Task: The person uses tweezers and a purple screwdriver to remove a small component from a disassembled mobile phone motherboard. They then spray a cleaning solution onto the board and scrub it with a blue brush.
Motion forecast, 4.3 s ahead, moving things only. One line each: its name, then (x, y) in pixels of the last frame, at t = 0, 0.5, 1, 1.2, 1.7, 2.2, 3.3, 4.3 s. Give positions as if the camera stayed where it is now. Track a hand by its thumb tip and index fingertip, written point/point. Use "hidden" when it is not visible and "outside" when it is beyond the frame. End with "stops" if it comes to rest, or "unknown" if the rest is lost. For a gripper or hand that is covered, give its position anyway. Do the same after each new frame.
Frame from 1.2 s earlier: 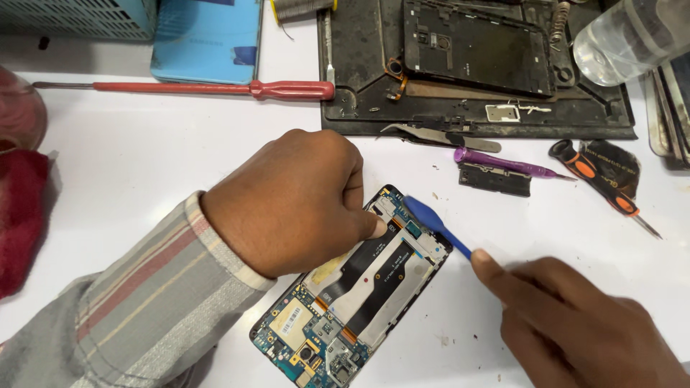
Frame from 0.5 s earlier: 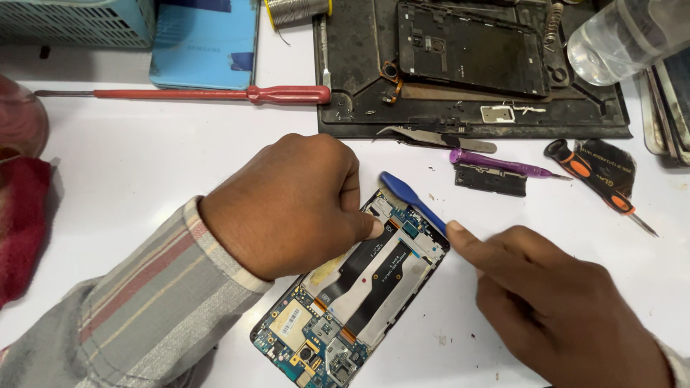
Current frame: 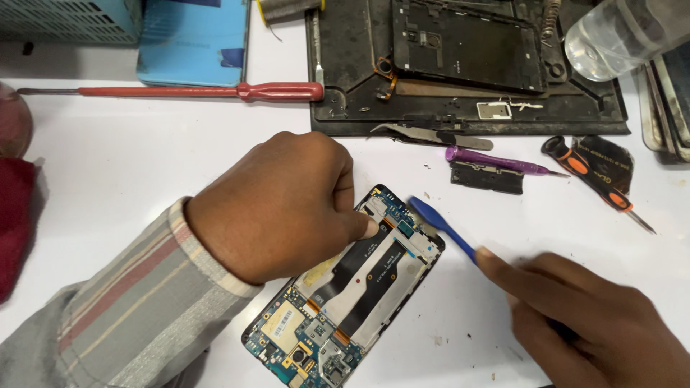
blue cleaning brush: (468, 250) (448, 235) (466, 262) (438, 243) (458, 259) (422, 214) (437, 226) (426, 228)
right hand: (522, 312)/(486, 256) (506, 302)/(470, 244) (518, 326)/(490, 281) (489, 311)/(460, 261) (504, 324)/(476, 275) (476, 286)/(444, 225) (492, 294)/(459, 237) (475, 300)/(448, 244)

